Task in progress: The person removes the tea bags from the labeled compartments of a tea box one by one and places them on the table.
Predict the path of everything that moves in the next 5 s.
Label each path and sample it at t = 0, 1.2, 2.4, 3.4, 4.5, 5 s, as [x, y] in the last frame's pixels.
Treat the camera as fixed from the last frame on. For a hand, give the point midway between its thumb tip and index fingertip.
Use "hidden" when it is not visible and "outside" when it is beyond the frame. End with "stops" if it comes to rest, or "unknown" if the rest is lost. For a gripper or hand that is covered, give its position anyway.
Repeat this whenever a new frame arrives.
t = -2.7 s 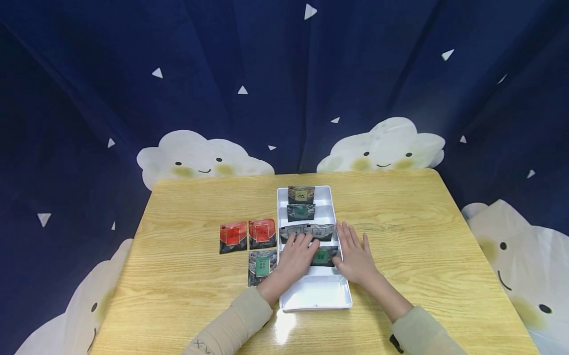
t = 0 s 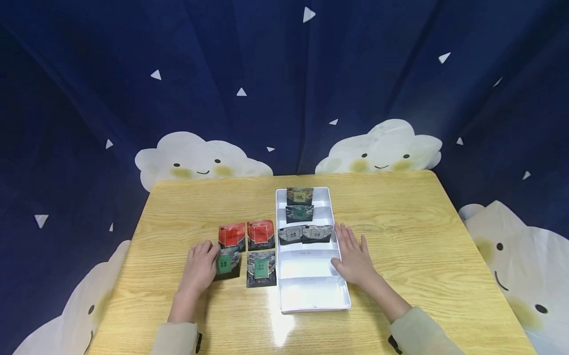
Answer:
left hand: [221, 252] [227, 259] [257, 240] [280, 244] stops

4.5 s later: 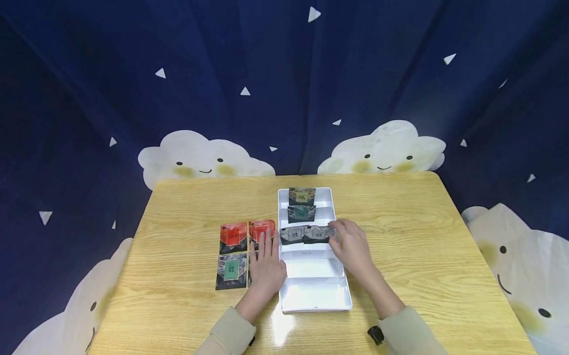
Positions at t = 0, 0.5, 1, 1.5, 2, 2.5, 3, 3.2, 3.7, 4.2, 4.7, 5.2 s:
gray tea bag: [319, 234] [318, 234] [317, 235] [317, 235] [322, 227] [348, 214] [356, 222] [355, 227] [353, 231] stops
right hand: [333, 231] [319, 229] [317, 230] [316, 231] [326, 219] [356, 203] [360, 211] [357, 216] [351, 217] [348, 218] [349, 215] [347, 200]

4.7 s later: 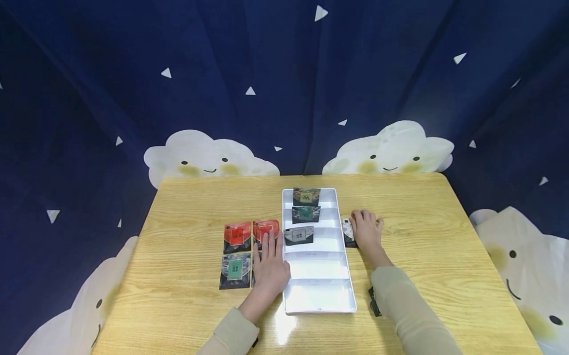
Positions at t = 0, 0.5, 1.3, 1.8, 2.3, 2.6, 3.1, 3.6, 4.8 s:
gray tea bag: [299, 236] [299, 236] [299, 236] [298, 236] [298, 237] [298, 236] [315, 220] [360, 210] [385, 233]
right hand: [353, 216] [352, 201] [300, 222] [296, 230] [296, 232] [301, 230] [320, 211] [362, 201] [385, 220]

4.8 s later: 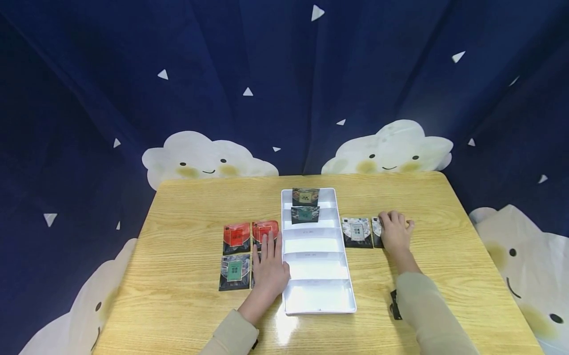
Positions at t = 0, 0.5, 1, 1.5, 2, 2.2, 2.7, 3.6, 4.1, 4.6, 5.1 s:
dark green tea bag: [305, 214] [305, 214] [305, 214] [305, 214] [305, 214] [305, 214] [304, 215] [303, 216] [320, 204] [358, 210] [364, 253]
right hand: [384, 219] [382, 219] [383, 217] [377, 205] [340, 194] [324, 197] [304, 205] [307, 212] [329, 195] [366, 203] [368, 239]

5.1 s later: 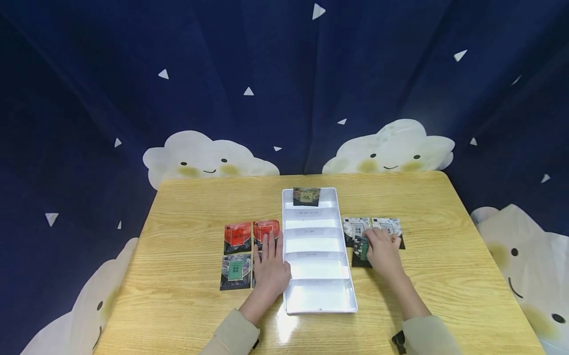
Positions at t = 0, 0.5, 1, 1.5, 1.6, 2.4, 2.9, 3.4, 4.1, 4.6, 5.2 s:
dark green tea bag: [365, 252] [362, 266] stops
yellow-brown tea bag: [307, 196] [307, 196] [307, 196] [307, 196] [307, 196] [307, 196] [306, 196] [305, 197] [304, 197] [307, 190] [355, 198]
right hand: [369, 239] [360, 249] [360, 250] [361, 249] [361, 249] [325, 200] [309, 188] [308, 190] [309, 194] [320, 185] [370, 193]

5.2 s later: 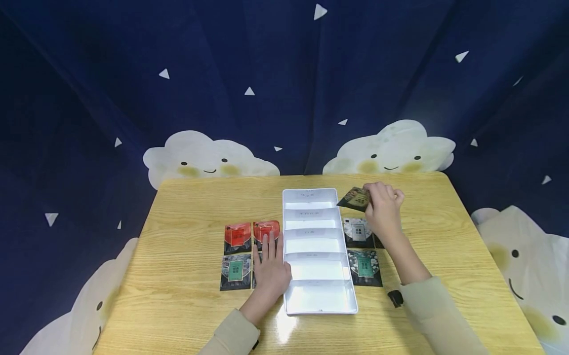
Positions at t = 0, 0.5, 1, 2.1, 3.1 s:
yellow-brown tea bag: [356, 199] [388, 224] [401, 256] [395, 269] [395, 268]
right hand: [371, 194] [399, 219] [409, 243] [392, 253] [397, 249]

